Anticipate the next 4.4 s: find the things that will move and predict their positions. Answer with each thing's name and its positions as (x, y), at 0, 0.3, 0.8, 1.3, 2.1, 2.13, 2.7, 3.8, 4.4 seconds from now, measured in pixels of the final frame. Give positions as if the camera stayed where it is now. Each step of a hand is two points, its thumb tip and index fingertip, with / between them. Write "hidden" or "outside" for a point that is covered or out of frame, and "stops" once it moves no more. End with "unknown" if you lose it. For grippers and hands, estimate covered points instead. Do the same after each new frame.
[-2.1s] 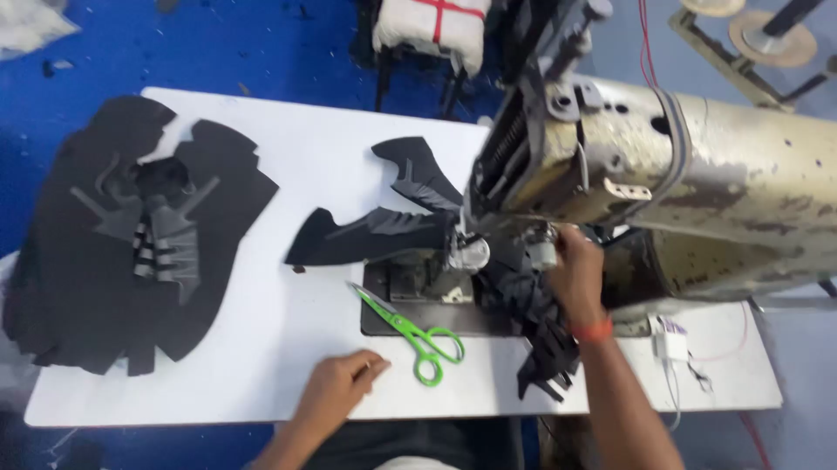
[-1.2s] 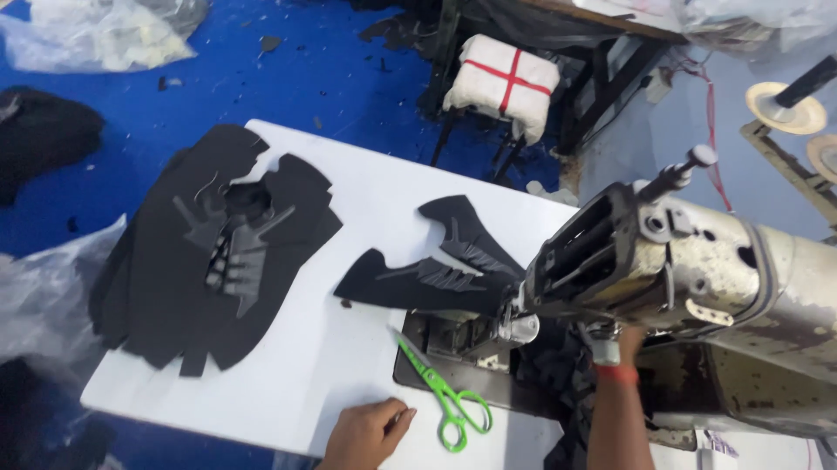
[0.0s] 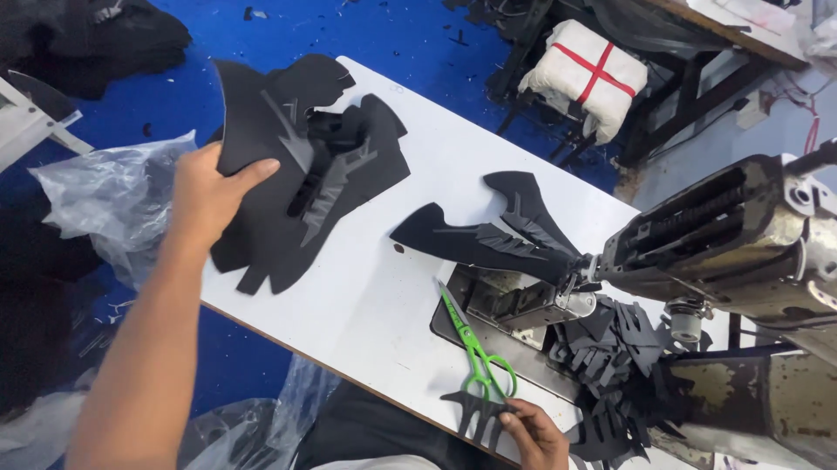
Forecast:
black shoe upper: (288, 163) (360, 268) (605, 449) (548, 427) (536, 414) (535, 415) (527, 414) (534, 412) (556, 413)
grey pronged overlay piece: (479, 410) (488, 419) (508, 439) (539, 469) (535, 422) (534, 422) (525, 421) (527, 430) (523, 441)
left hand: (275, 168)/(258, 158) (314, 293)/(303, 243) (574, 437)/(566, 410) (567, 401)/(559, 398) (527, 401)/(497, 393) (527, 402)/(496, 395) (520, 402)/(492, 395) (542, 413)/(535, 345) (557, 436)/(565, 375)
right hand: (506, 419)/(508, 404) (477, 465)/(473, 421) outside outside/(608, 458) (587, 435)/(585, 401) (586, 434)/(584, 401) (575, 434)/(573, 402) (543, 448)/(550, 426) (539, 452)/(552, 439)

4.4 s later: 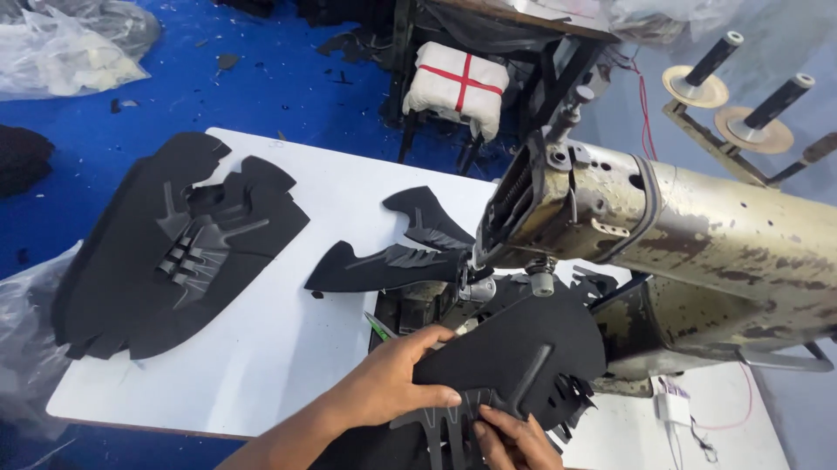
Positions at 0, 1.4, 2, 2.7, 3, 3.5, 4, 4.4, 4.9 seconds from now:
black shoe upper: (477, 385) (483, 386) (477, 384) (418, 385) (429, 386) (431, 383) stops
grey pronged overlay piece: (451, 420) (455, 423) (444, 423) (418, 406) (426, 402) stops
left hand: (456, 401)/(460, 348) (458, 406)/(442, 381) (450, 408)/(435, 394) (420, 386)/(402, 387) stops
right hand: (480, 427)/(487, 411) (479, 428)/(481, 412) (473, 427)/(475, 409) (446, 407)/(446, 380) (477, 384)/(463, 370) (480, 381)/(467, 369) (483, 379)/(469, 367) (475, 393)/(465, 376) (459, 406)/(456, 395)

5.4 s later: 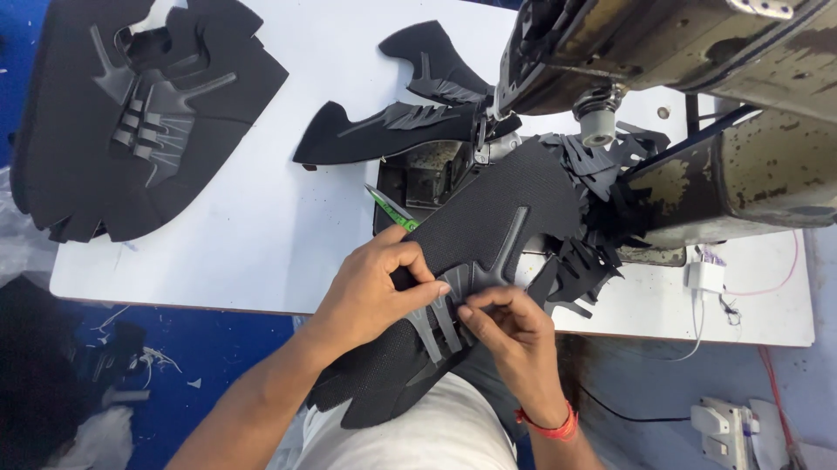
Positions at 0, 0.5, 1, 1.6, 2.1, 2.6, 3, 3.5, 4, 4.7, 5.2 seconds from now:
black shoe upper: (451, 278) (456, 272) (454, 266) (441, 229) (436, 196) (440, 190) (438, 189) (435, 189) (435, 191) stops
grey pronged overlay piece: (438, 311) (432, 310) (431, 296) (421, 243) (430, 203) (443, 179) (451, 176) stops
left hand: (443, 290)/(417, 288) (449, 286)/(433, 232) (455, 266)/(456, 254) (447, 214)/(445, 210) (456, 174)/(458, 168) (462, 147)/(468, 140) (455, 179)/(449, 81) (465, 173)/(452, 105) (469, 173)/(451, 105) (454, 166)/(455, 105) (469, 174)/(448, 112)
right hand: (470, 315)/(477, 309) (471, 316)/(471, 290) (476, 306)/(474, 280) (457, 275)/(458, 251) (469, 226)/(469, 202) (487, 181)/(498, 165) (497, 200)/(491, 180) (489, 178)/(489, 144) (486, 181)/(484, 151) (492, 174)/(492, 150) (482, 192)/(479, 174)

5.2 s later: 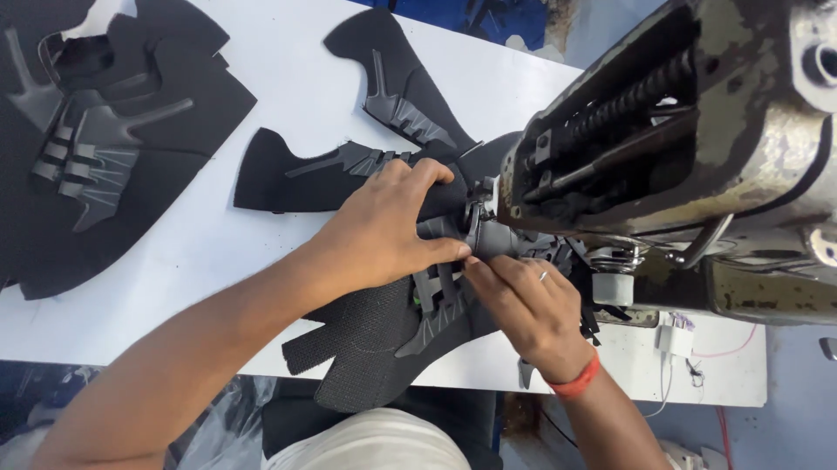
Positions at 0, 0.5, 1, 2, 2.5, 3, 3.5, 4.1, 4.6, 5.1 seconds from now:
green scissors: (423, 298) (423, 298) (423, 298) (423, 298) (423, 298) (423, 298) (423, 298) (423, 298) (423, 298) (404, 323)
black shoe upper: (421, 277) (421, 277) (418, 273) (422, 255) (423, 234) (432, 244) (420, 224) (418, 216) (433, 228) (433, 228)
black shoe upper with grey overlays: (387, 136) (387, 136) (387, 136) (387, 136) (387, 136) (387, 136) (387, 136) (387, 136) (387, 136) (314, 195)
grey pronged overlay piece: (441, 261) (440, 256) (440, 252) (439, 229) (447, 217) (423, 236) (460, 269) (453, 256) (466, 257) (466, 257)
left hand: (462, 256)/(442, 180) (462, 261)/(442, 177) (461, 267)/(443, 175) (453, 250)/(445, 152) (455, 238)/(466, 133) (444, 201)/(441, 176) (437, 255)/(432, 267) (439, 238)/(442, 238) (364, 239)/(361, 240) (357, 235)/(347, 240)
right hand: (474, 274)/(474, 262) (484, 273)/(495, 246) (477, 274)/(496, 248) (482, 247)/(496, 226) (484, 238)/(498, 223) (460, 331)/(432, 323) (531, 283)/(520, 253) (511, 264)/(481, 223) (410, 439)/(393, 423) (424, 376)/(429, 362)

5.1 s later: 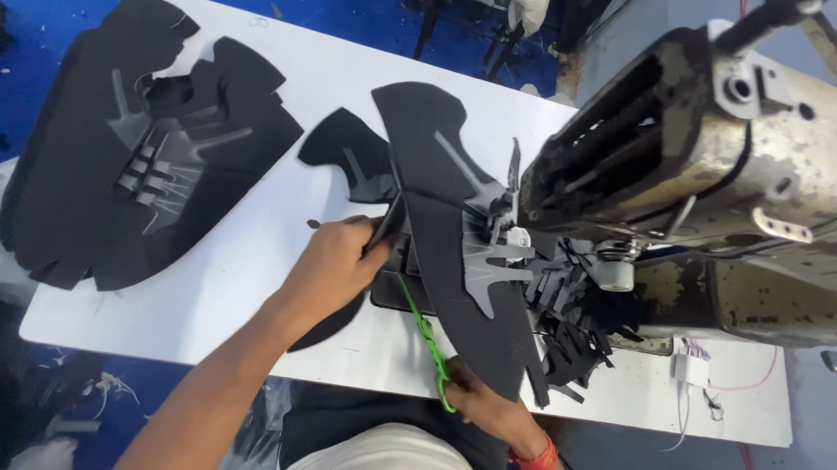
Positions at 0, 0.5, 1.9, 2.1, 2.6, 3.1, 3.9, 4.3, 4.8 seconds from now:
green scissors: (426, 333) (414, 287) (459, 317) stops
black shoe upper: (458, 242) (458, 242) (491, 263) (508, 276) (482, 274) (479, 255) (480, 248) (482, 259) (470, 249)
grey pronged overlay piece: (488, 265) (488, 265) (499, 260) (521, 265) (499, 256) (499, 245) (487, 261) (494, 266) (488, 267)
left hand: (390, 245)/(380, 250) (382, 243)/(368, 252) (481, 184)/(494, 133) (487, 263)/(478, 190) (482, 259)/(465, 205) (481, 220)/(498, 172) (529, 193)/(558, 183) (467, 257)/(450, 193) (480, 267)/(476, 208)
right hand: (443, 388)/(448, 376) (403, 339)/(427, 311) (638, 339)/(587, 311) (660, 289)/(683, 270) (548, 267)/(511, 240) (561, 278)/(515, 239) (527, 290)/(513, 252) (542, 260)/(539, 253) (514, 269)/(514, 245)

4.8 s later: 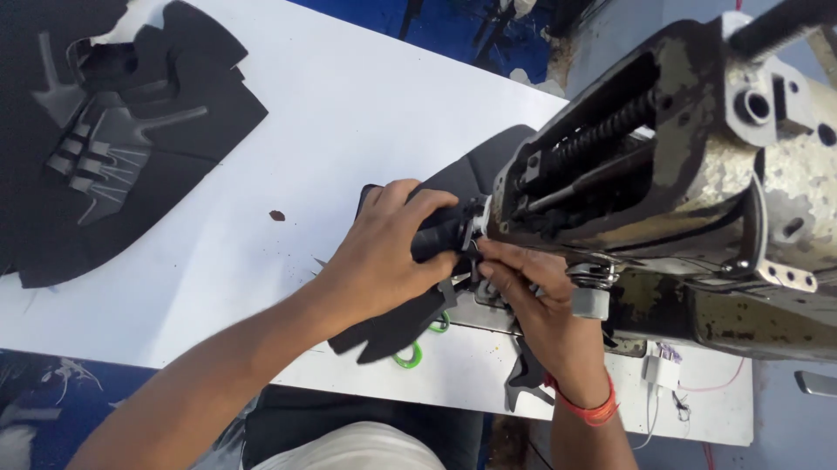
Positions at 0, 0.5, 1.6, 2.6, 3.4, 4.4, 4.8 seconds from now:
grey pronged overlay piece: (458, 268) (454, 264) (443, 257) (453, 255) (460, 257) (462, 236) (459, 234)
left hand: (448, 268)/(446, 203) (448, 264)/(452, 204) (448, 228)/(426, 236) (460, 260)/(438, 219) (470, 265)/(442, 201) (461, 260)/(480, 184) (462, 258)/(468, 181)
right hand: (485, 271)/(486, 245) (481, 261)/(482, 242) (474, 260)/(480, 260) (504, 281)/(495, 263) (532, 274)/(495, 244) (516, 267)/(501, 241) (527, 268)/(501, 235)

